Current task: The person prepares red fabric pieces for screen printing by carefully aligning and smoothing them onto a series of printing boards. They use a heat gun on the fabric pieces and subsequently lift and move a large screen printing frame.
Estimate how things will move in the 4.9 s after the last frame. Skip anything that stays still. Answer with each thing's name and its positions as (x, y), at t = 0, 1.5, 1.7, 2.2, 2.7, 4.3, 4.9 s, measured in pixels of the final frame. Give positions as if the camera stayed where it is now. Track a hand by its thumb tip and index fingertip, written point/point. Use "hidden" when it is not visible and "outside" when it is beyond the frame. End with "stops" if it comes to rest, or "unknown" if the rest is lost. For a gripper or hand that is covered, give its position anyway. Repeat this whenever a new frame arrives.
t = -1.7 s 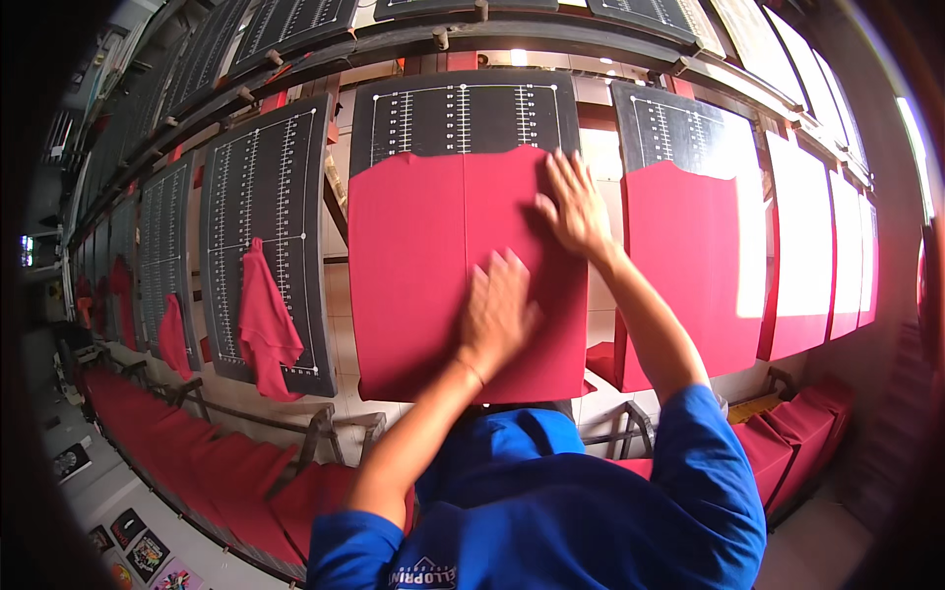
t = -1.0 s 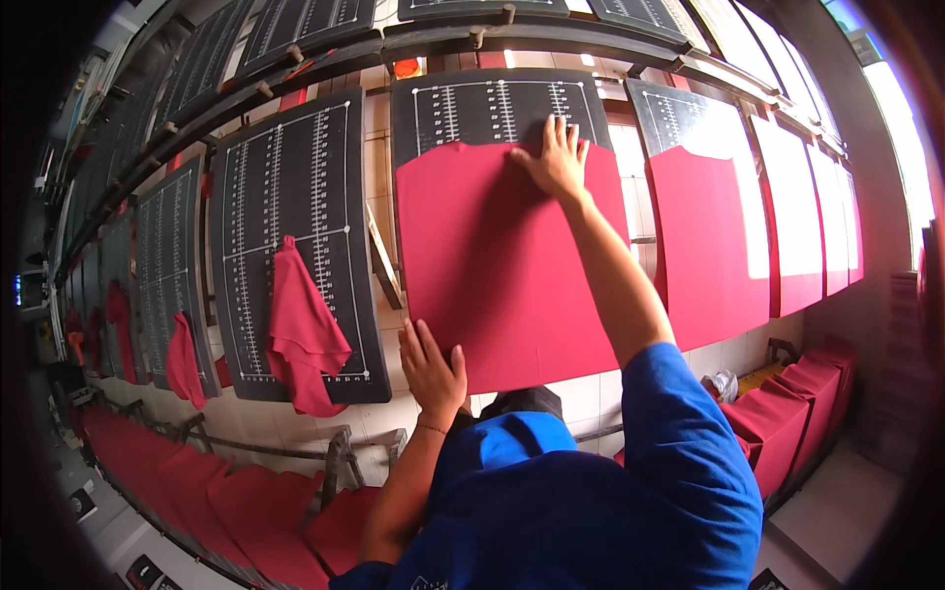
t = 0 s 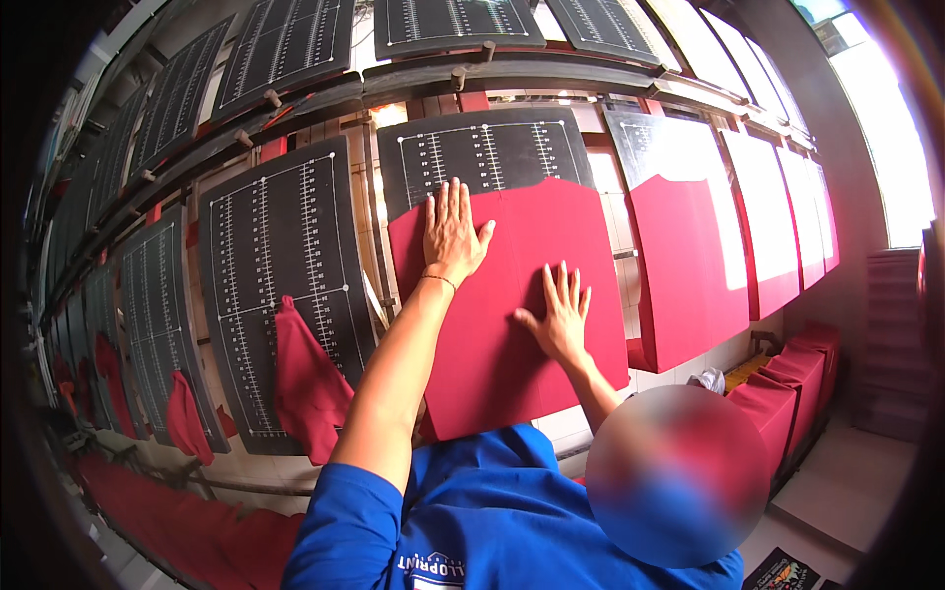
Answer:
red fabric piece: (307, 383) (290, 364) (275, 420) (281, 365) (265, 373) (230, 394) (229, 420)
left hand: (490, 221)/(461, 184) (235, 289)/(237, 281) (228, 383)/(215, 340) (295, 513)/(301, 506) (293, 525)/(258, 503) (261, 469)/(265, 468) (199, 458)/(201, 457)
right hand: (514, 314)/(549, 268) (339, 427)/(352, 424) (326, 401)/(312, 392) (301, 421)/(298, 406) (282, 403)/(279, 394) (265, 486)/(266, 472) (391, 476)/(389, 462)

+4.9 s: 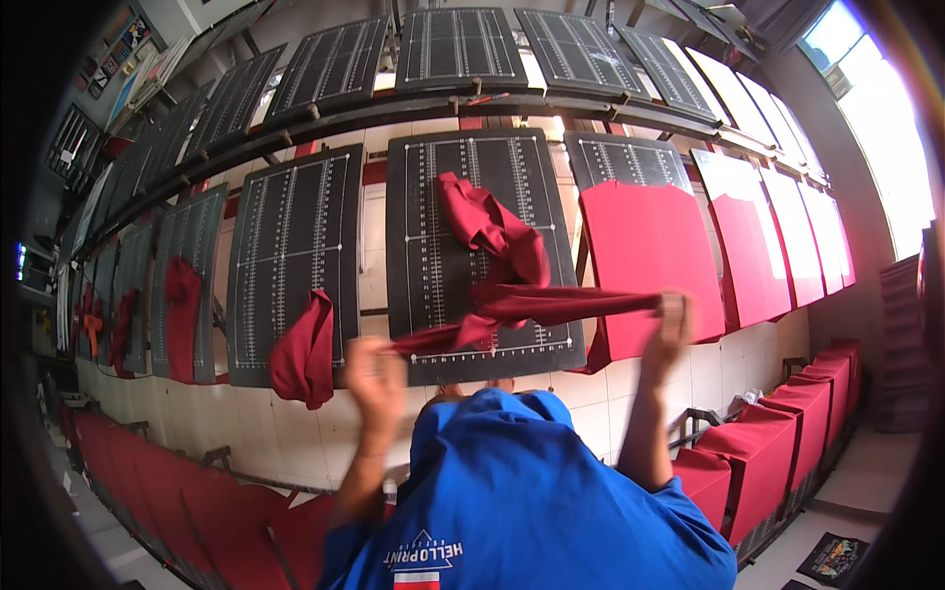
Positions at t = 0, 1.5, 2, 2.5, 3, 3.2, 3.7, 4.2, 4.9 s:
red fabric piece: (509, 273) (502, 286) (536, 168) (485, 272) (486, 290) (481, 299) (484, 296) (483, 279) (483, 278)
left hand: (389, 351)/(393, 351) (214, 276)/(221, 269) (92, 331)/(98, 303) (378, 403)/(369, 400) (384, 384)/(394, 381) (386, 407)/(393, 403) (378, 276)/(404, 280) (368, 231)/(370, 239) (376, 230)/(376, 237)
right hand: (664, 300)/(657, 295) (760, 230)/(752, 219) (856, 259)/(846, 258) (625, 373)/(626, 371) (588, 366)/(578, 365) (599, 382)/(592, 385) (593, 263)/(562, 278) (581, 211)/(579, 217) (572, 204)/(575, 211)

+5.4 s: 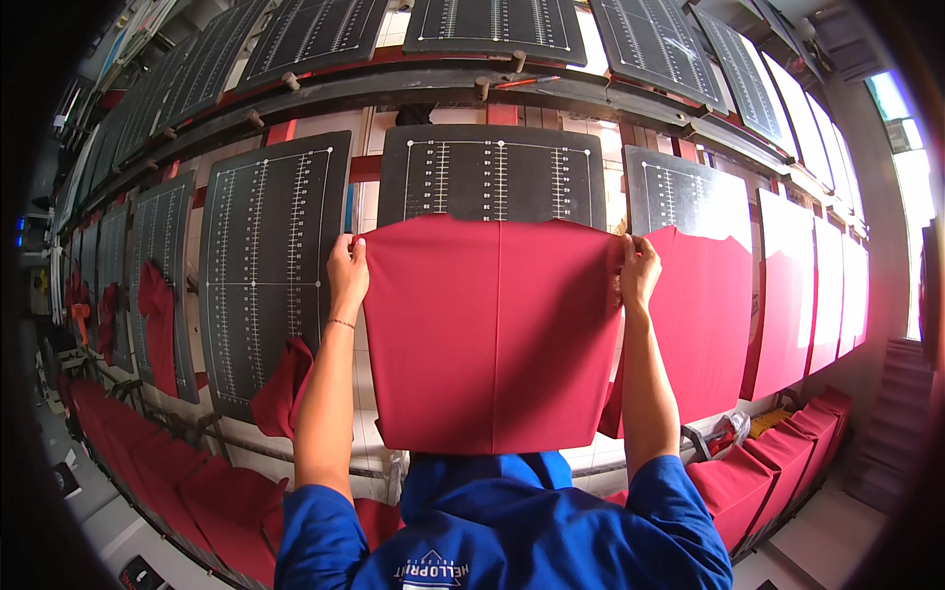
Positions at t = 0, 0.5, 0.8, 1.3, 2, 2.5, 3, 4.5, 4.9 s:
left hand: (359, 239)/(357, 244) (363, 232)/(360, 237) (363, 322)/(389, 319) (361, 356)/(380, 373) (376, 462)/(391, 469) (409, 467)/(393, 458) (425, 247)/(386, 223) (426, 387)/(413, 346) (425, 388)/(412, 347)
right hand: (627, 235)/(627, 239) (619, 233)/(620, 240) (607, 262)/(618, 248) (489, 270)/(493, 225) (435, 434)/(409, 401) (398, 398)/(374, 362) (528, 451)/(515, 416) (503, 370)/(549, 343) (507, 357)/(555, 333)

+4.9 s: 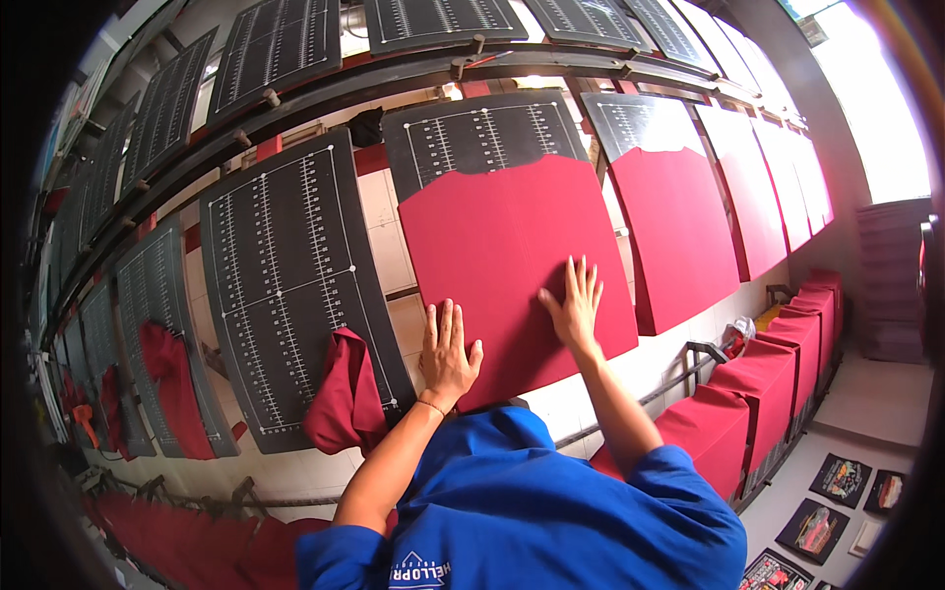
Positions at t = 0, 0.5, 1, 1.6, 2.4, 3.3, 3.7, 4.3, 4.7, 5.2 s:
red fabric piece: (344, 394) (337, 384) (280, 368) (269, 337) (277, 333) (258, 407) (159, 414) (148, 568) (202, 382) (172, 376)
left hand: (477, 343)/(456, 306) (385, 395)/(360, 373) (230, 304)/(233, 309) (282, 366)/(285, 359) (289, 350)/(294, 350) (150, 400)/(155, 394) (168, 475)/(147, 448) (198, 500)/(128, 435) (207, 327)/(206, 317) (113, 356)/(101, 338)
right hand: (540, 292)/(574, 259) (524, 241)/(559, 206) (458, 383)/(472, 356) (295, 381)/(310, 373) (290, 340)/(299, 345) (408, 313)/(422, 309) (231, 416)/(224, 393) unknown

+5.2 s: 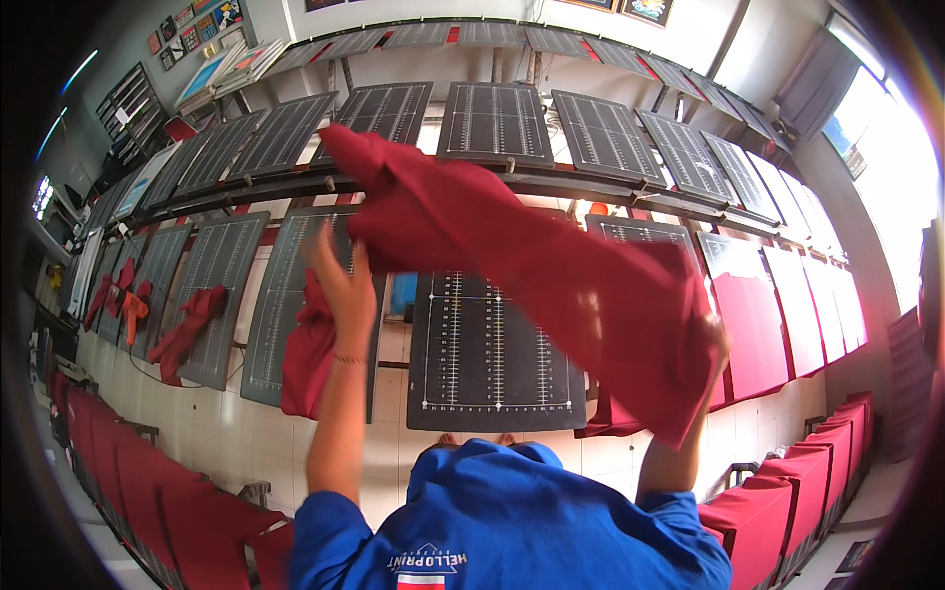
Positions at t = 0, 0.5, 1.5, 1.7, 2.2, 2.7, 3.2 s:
red fabric piece: (532, 265) (517, 335) (492, 351) (496, 367) (495, 364) (497, 364) (492, 349)
left hand: (358, 245)/(352, 224) (445, 363)/(427, 359) (396, 418)/(402, 417) (388, 438)/(393, 440) (397, 364)/(421, 369) (408, 309)/(406, 319) (395, 273)/(391, 280)
right hand: (708, 305)/(687, 299) (633, 374)/(610, 365) (587, 416)/(573, 420) (591, 442)/(583, 439) (601, 369)/(576, 375) (585, 308)/(583, 312) (582, 280)/(585, 284)

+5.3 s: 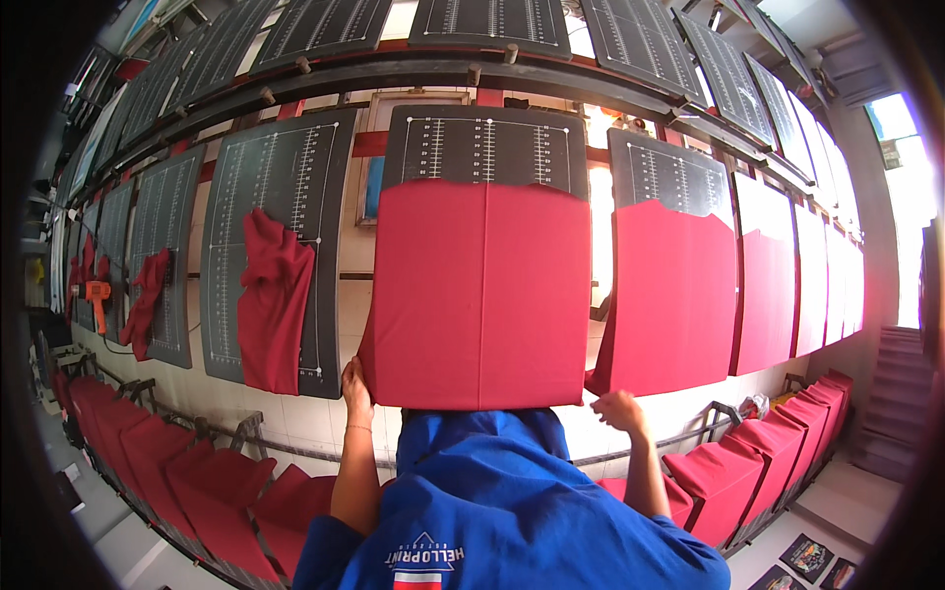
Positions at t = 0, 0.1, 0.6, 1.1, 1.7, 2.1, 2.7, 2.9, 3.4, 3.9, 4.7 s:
left hand: (350, 357)/(358, 356) (361, 358)/(377, 360) (377, 449)/(391, 454) (400, 465)/(413, 468) (434, 404)/(408, 381) (474, 236)/(453, 199) (497, 295)/(489, 255) (449, 230)/(432, 196) (425, 246)/(402, 213) stops
right hand: (590, 402)/(597, 410) (556, 345)/(563, 330) (472, 408)/(451, 367) (441, 396)/(418, 359) (453, 261)/(464, 217) (500, 419)/(498, 378) (543, 379)/(571, 348) (495, 380)/(525, 345) (499, 193)/(541, 166) (502, 201)/(547, 178) (488, 344)/(526, 314)

